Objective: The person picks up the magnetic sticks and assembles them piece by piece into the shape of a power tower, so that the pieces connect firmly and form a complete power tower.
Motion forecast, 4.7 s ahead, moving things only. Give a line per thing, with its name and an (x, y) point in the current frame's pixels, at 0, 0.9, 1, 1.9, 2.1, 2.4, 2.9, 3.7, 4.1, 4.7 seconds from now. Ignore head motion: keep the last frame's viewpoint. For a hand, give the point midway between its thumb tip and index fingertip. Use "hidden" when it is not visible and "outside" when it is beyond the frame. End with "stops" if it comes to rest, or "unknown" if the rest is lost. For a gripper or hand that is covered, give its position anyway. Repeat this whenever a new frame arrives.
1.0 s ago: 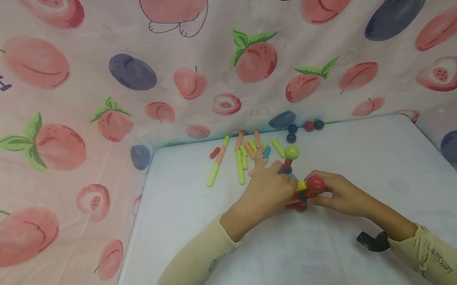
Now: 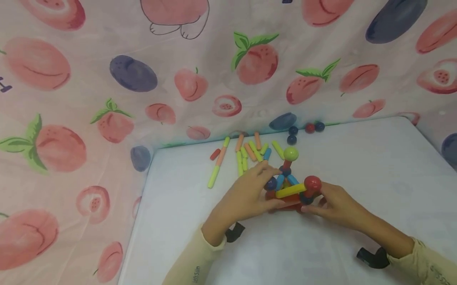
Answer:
long yellow magnetic stick: (291, 190) (307, 174) (307, 174) (306, 174) (307, 166) (308, 166) (307, 167) (300, 167) (300, 167) (292, 163)
long lime magnetic stick: (214, 177) (215, 172) (213, 176) (257, 180) (292, 182) (294, 182) (287, 179) (312, 176) (312, 176) (305, 168)
long peach magnetic stick: (221, 157) (221, 156) (219, 160) (222, 172) (222, 172) (222, 172) (222, 172) (223, 167) (235, 169) (284, 180)
short lime magnetic stick: (226, 142) (226, 142) (224, 146) (222, 157) (222, 157) (222, 157) (222, 157) (225, 157) (232, 164) (232, 164)
left hand: (286, 189) (214, 180) (212, 184) (257, 181) (289, 180) (291, 178) (277, 178) (225, 166) (227, 171) (287, 180)
right hand: (303, 200) (302, 178) unknown

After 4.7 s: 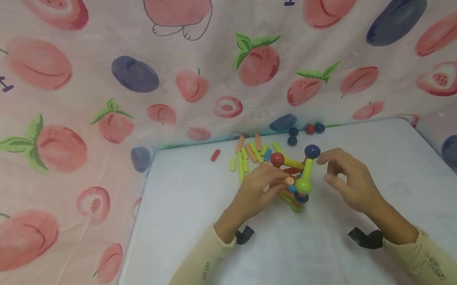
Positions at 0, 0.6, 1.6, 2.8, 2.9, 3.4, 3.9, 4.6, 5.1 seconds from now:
magnetic stick-and-ball tower: (296, 179) (297, 178) (296, 182) (299, 182) (300, 182) (302, 182) (306, 197) stops
long yellow magnetic stick: (293, 164) (293, 163) (286, 173) hidden hidden hidden (304, 197) stops
long lime magnetic stick: (308, 169) (307, 166) (301, 171) (299, 166) (300, 167) (302, 169) (306, 181) stops
long peach magnetic stick: (287, 181) (302, 181) (298, 188) (304, 188) (304, 189) (309, 189) (313, 189) stops
short lime magnetic stick: (233, 165) (233, 165) (233, 165) (306, 180) (306, 182) (308, 180) (320, 187) stops
left hand: (288, 181) (301, 179) (281, 197) (300, 179) (302, 184) (304, 194) (276, 192) (251, 162) (250, 162)
right hand: (317, 168) (309, 187) (309, 191) (314, 182) (314, 182) (315, 173) (314, 182) stops

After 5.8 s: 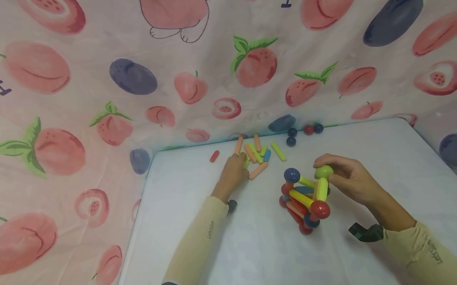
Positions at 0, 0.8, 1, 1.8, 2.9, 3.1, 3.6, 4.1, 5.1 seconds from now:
magnetic stick-and-ball tower: (306, 198) (308, 199) (303, 199) (301, 186) (302, 185) (302, 186) (302, 184) (300, 183) (303, 189)
long peach magnetic stick: (315, 192) hidden hidden hidden (304, 174) (304, 174) (304, 172) (301, 172) hidden
short lime magnetic stick: (322, 189) (324, 192) (318, 192) (306, 168) (308, 166) (308, 166) (306, 162) (301, 163) (290, 175)
short lime magnetic stick: hidden (245, 162) (263, 163) (302, 182) (317, 182) (318, 182) (319, 176) (315, 175) (308, 174)
short red magnetic stick: (214, 156) (214, 156) (214, 156) (214, 156) (214, 156) (214, 156) (213, 155) (281, 170) (308, 192)
left hand: (247, 163) (247, 161) (267, 163) (304, 183) (282, 188) (239, 160) (213, 156) (282, 168) (302, 199)
right hand: (318, 172) (317, 196) (309, 199) (308, 190) (327, 172) (326, 170) (325, 162) (318, 159) (314, 186)

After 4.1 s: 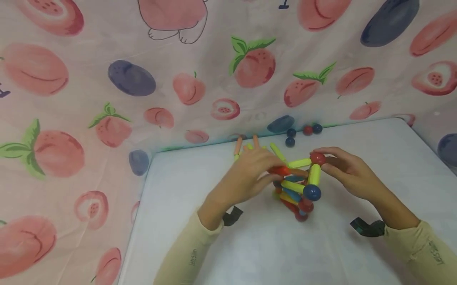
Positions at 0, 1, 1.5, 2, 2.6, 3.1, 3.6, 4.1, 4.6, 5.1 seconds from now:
magnetic stick-and-ball tower: (299, 184) (302, 189) (301, 191) (301, 191) (299, 191) (303, 191) (303, 191) (302, 191) (302, 191) (311, 195)
short lime magnetic stick: (300, 163) (290, 176) (290, 179) (288, 179) (286, 173) (302, 187) (302, 187) (302, 188) (303, 189) (318, 197)
short lime magnetic stick: (314, 175) (307, 174) (307, 172) (306, 171) (303, 169) (301, 169) (301, 169) (300, 170) (296, 170) (298, 182)
short red magnetic stick: (280, 170) (307, 192) (309, 190) (308, 189) (307, 186) (319, 177) (319, 177) (317, 177) (314, 174) (316, 178)
short lime magnetic stick: (244, 157) (244, 157) (245, 158) (249, 157) (291, 187) (326, 191) (327, 190) (327, 190) (329, 186) (344, 183)
short lime magnetic stick: hidden hidden hidden hidden (257, 158) (257, 158) (256, 160) (254, 161) (283, 172) (302, 197)
left hand: (281, 169) (302, 199) (246, 157) (254, 160) (294, 193) (268, 182) (258, 164) (259, 164) (285, 173) (298, 200)
right hand: (317, 160) (313, 186) (316, 186) (315, 184) (310, 187) (311, 175) stops

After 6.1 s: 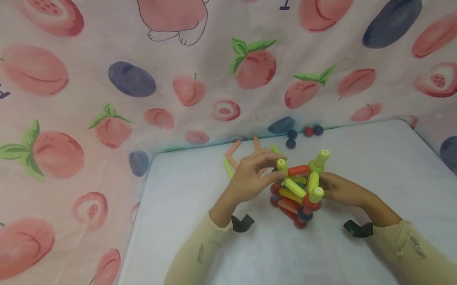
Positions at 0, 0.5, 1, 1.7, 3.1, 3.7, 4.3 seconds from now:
magnetic stick-and-ball tower: (298, 193) (292, 194) (288, 203) (291, 199) (288, 194) (290, 198) (288, 195)
short lime magnetic stick: (313, 181) (306, 182) (296, 188) (294, 182) (284, 177) (281, 182) (276, 182)
short lime magnetic stick: (295, 188) (288, 189) (289, 205) (297, 202) (300, 186) (299, 188) (294, 182)
short red magnetic stick: (298, 170) (290, 172) (277, 188) (277, 187) (283, 195) (286, 200) (289, 198)
short lime magnetic stick: (322, 158) (313, 158) (288, 163) (279, 163) (273, 174) (264, 185) (266, 192)
short lime magnetic stick: (316, 195) (310, 196) (316, 198) (318, 183) (301, 162) (296, 163) (283, 159)
short lime magnetic stick: (282, 167) (276, 165) (266, 194) (274, 202) (295, 197) (308, 204) (311, 194)
dark blue magnetic ball: (291, 144) (291, 144) (291, 144) (308, 140) (307, 150) (300, 151) (286, 147)
dark blue magnetic ball: (318, 130) (318, 130) (318, 130) hidden (321, 135) (319, 170) (321, 179)
left hand: (281, 163) (278, 165) (274, 209) (284, 214) (285, 185) (273, 191) (281, 195)

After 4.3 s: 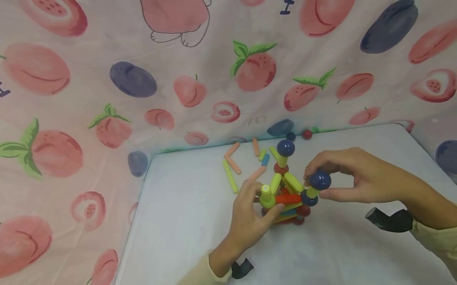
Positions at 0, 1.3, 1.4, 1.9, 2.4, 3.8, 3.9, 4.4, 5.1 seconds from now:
magnetic stick-and-ball tower: (287, 196) (293, 191) (293, 188) stops
short lime magnetic stick: (276, 183) (291, 195) (293, 192) (294, 192) (294, 192) (295, 188) stops
short lime magnetic stick: (293, 183) (286, 177) (285, 175) (285, 175) (285, 175) (286, 172) stops
short red magnetic stick: (288, 199) (305, 184) (303, 178) (302, 177) (302, 177) (301, 173) stops
short lime magnetic stick: (266, 193) (319, 196) (321, 188) (328, 194) (322, 190) (320, 183) stops
short lime magnetic stick: (283, 160) (271, 182) (272, 184) (273, 184) (273, 185) (275, 181) stops
short lime magnetic stick: (312, 192) (300, 158) (294, 155) (292, 154) (292, 154) (293, 151) stops
dark blue magnetic ball: (286, 148) (272, 169) (273, 171) (274, 172) (274, 172) (276, 167) stops
dark blue magnetic ball: (320, 180) (304, 145) (296, 141) (294, 141) (294, 141) (295, 137) stops
red magnetic ball: (307, 135) (345, 111) (342, 130) (324, 175) (337, 185) (330, 171) stops
long lime magnetic stick: (233, 184) (233, 184) (233, 184) (233, 184) (233, 184) (233, 184) (233, 184) (234, 186) (243, 145)
long peach magnetic stick: (234, 165) (234, 165) (234, 165) (234, 165) (234, 165) (234, 165) (234, 165) (234, 165) (251, 162)
left hand: (280, 196) (288, 184) (289, 181) (289, 182) (288, 185) (279, 186) (277, 185) (233, 171) (247, 150)
right hand: (312, 188) (335, 117) (332, 132) (319, 183) (330, 193) (314, 188) stops

